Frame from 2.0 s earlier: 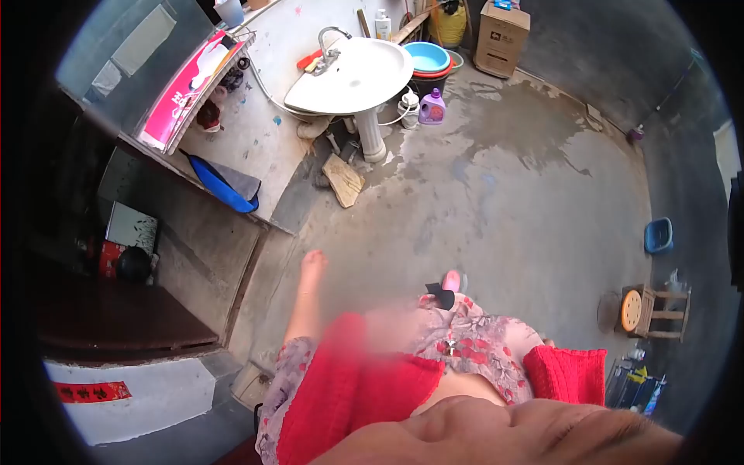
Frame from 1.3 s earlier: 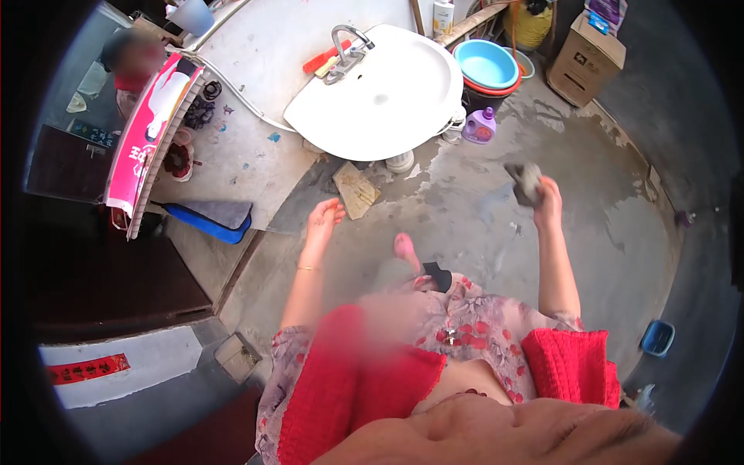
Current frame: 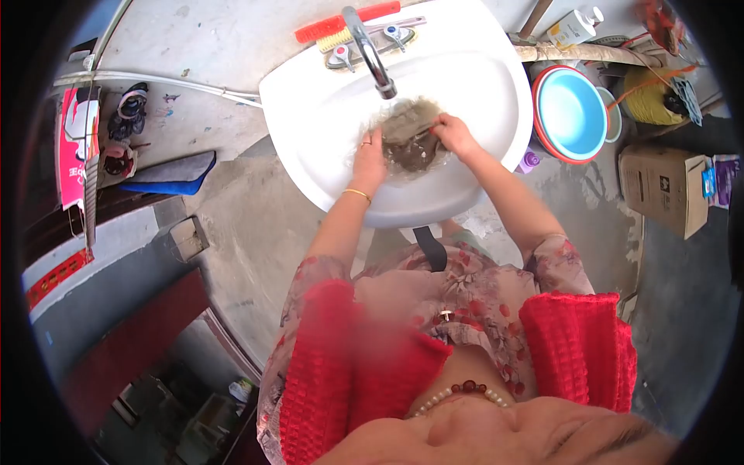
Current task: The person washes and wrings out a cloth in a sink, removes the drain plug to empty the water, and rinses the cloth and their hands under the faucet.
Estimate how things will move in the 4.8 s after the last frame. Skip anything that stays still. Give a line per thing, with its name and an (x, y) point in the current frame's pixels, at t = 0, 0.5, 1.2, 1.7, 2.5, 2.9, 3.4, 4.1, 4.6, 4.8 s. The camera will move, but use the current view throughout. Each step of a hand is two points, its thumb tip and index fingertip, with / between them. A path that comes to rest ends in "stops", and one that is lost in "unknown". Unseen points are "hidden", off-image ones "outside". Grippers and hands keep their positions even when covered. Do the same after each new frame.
grey-brown cloth: (409, 134) (417, 142) (435, 144) (440, 141) (439, 124) (417, 135) (382, 144) (377, 145) (380, 147) (403, 143)
left hand: (382, 157)/(380, 130) (396, 153)/(394, 149) (423, 160)/(415, 137) (427, 159)/(415, 138) (345, 136)/(347, 136) (357, 131)/(350, 119) (409, 142)/(406, 142) (374, 143)/(387, 144) (388, 139)/(402, 137) (384, 138)/(403, 140)
right hand: (433, 129)/(431, 124) (430, 137)/(423, 131) (453, 147)/(441, 122) (448, 133)/(433, 132) (530, 85)/(512, 87) (472, 110)/(467, 91) (435, 131)/(434, 118) (373, 161)/(376, 157) (397, 134)/(403, 127) (434, 115)/(436, 95)

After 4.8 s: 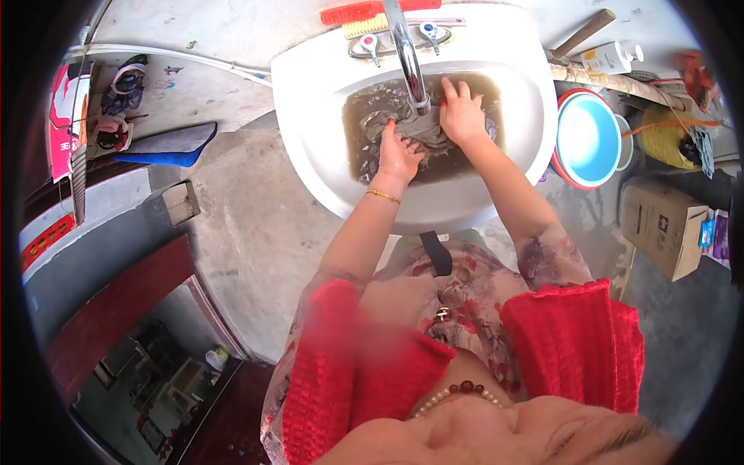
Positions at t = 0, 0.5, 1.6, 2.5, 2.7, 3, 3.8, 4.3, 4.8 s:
grey-brown cloth: (409, 127) (398, 126) (432, 124) (395, 126) (406, 125) (406, 127) (401, 134) (399, 122) (395, 135)
left hand: (390, 119)/(408, 124) (385, 113)/(413, 117) (392, 121)/(398, 121) (385, 118)/(398, 119) (379, 114)/(386, 111) (388, 121)/(390, 121) (388, 118)/(402, 115) (366, 116)/(378, 116) (379, 120)/(406, 124)
right hand: (446, 103)/(449, 83) (401, 150)/(397, 142) (421, 144)/(405, 127) (388, 136)/(395, 140) (438, 106)/(449, 100) (423, 142)/(412, 127) (405, 110)/(408, 101) (433, 102)/(437, 91) (411, 158)/(390, 147)

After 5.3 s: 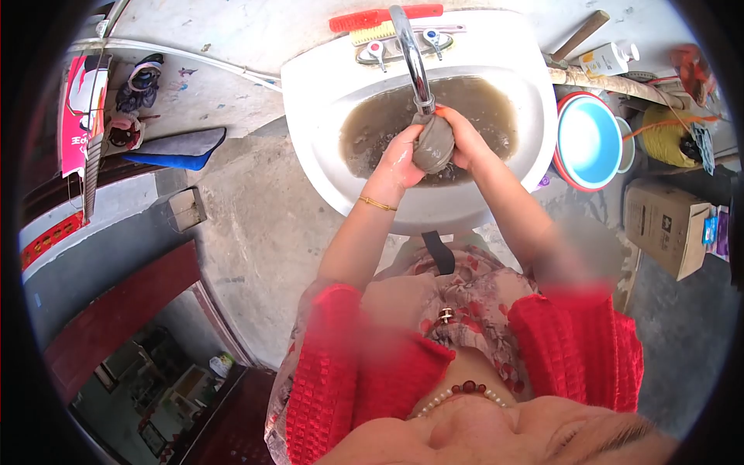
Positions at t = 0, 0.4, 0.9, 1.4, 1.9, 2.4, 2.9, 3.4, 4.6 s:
grey-brown cloth: (432, 144) (417, 149) (416, 141) (429, 150) (416, 152) (402, 155) (336, 171) (309, 150) (306, 144)
left hand: (420, 126)/(438, 122) (409, 126)/(429, 128) (406, 116)/(406, 117) (426, 147)/(423, 142) (444, 189)/(440, 186) (402, 157)/(396, 141) (321, 153)/(297, 148) (318, 150)/(295, 135) (315, 148)/(295, 135)
right hand: (435, 111)/(423, 112) (421, 137)/(412, 127) (422, 115)/(411, 115) (407, 127)/(388, 129) (416, 136)/(396, 138) (390, 145)/(372, 150) (345, 152)/(331, 163) (337, 146)/(336, 144) (413, 123)/(414, 109)

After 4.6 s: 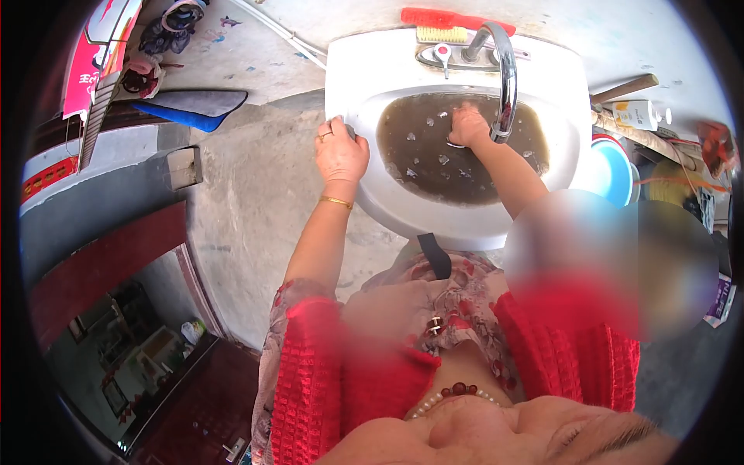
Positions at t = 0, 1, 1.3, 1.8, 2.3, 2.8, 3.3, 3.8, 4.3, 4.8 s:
round metal drain plug: hidden (453, 133) (402, 125) (368, 125) (366, 127) (358, 124) (357, 124) (357, 124) (358, 125) hidden
left hand: (356, 138)/(338, 119) (359, 139)/(360, 132) (367, 142)/(363, 132) (363, 139)/(359, 138) (357, 137)/(354, 134) (349, 135)/(347, 131) stops
right hand: (456, 133)/(459, 119) (446, 142)/(451, 132) (406, 116)/(408, 115) (373, 122)/(378, 119) (416, 112)/(404, 84) (411, 101)/(421, 103) (409, 177)/(405, 171) (369, 169)/(373, 140) (483, 163)/(476, 140) (497, 117)/(480, 104)

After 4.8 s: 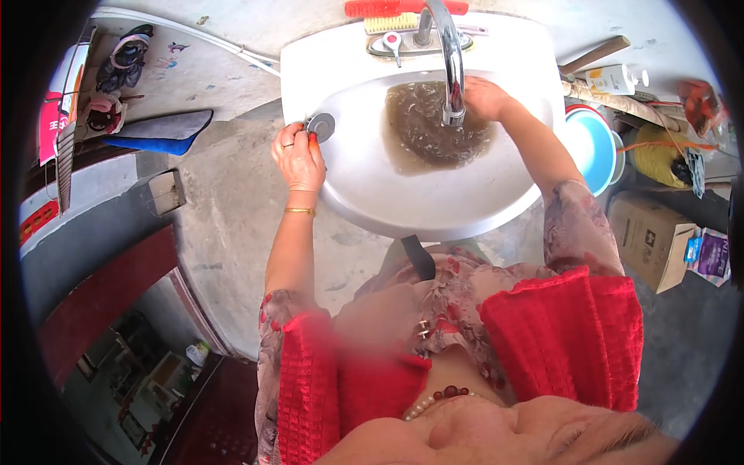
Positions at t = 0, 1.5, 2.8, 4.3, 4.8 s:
right hand: (470, 100)/(449, 88) (476, 117)/(459, 99) (447, 138)/(443, 113) (431, 151)/(428, 130) (405, 115)/(392, 91)

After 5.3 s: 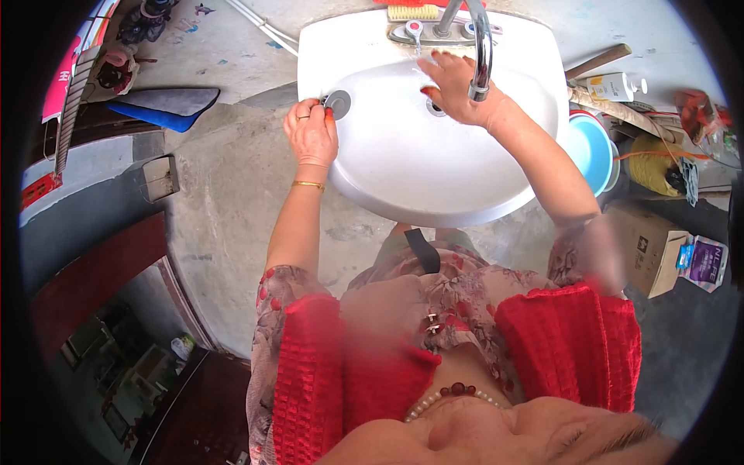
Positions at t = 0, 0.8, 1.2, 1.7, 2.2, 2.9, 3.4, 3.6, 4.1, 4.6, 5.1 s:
round metal drain plug: (336, 105) (336, 105) (336, 105) (332, 103) (334, 103) (332, 103) (333, 104) (333, 104) (331, 104) (326, 104) (386, 124)
left hand: (328, 113)/(324, 111) (328, 114)/(323, 112) (328, 114)/(324, 112) (324, 113)/(320, 108) (325, 113)/(321, 110) (325, 113)/(320, 110) (325, 113)/(321, 108) (324, 113)/(320, 107) (322, 114)/(318, 110) (318, 114)/(315, 111) (375, 131)/(372, 127)
right hand: (430, 88)/(426, 59) (440, 88)/(434, 65) (448, 80)/(447, 75) (449, 110)/(432, 110) (342, 110)/(337, 109) (404, 115)/(390, 115) (452, 180)/(443, 159) (458, 137)/(450, 138) (451, 99)/(441, 105) (501, 146)/(491, 141) (430, 141)/(422, 126)

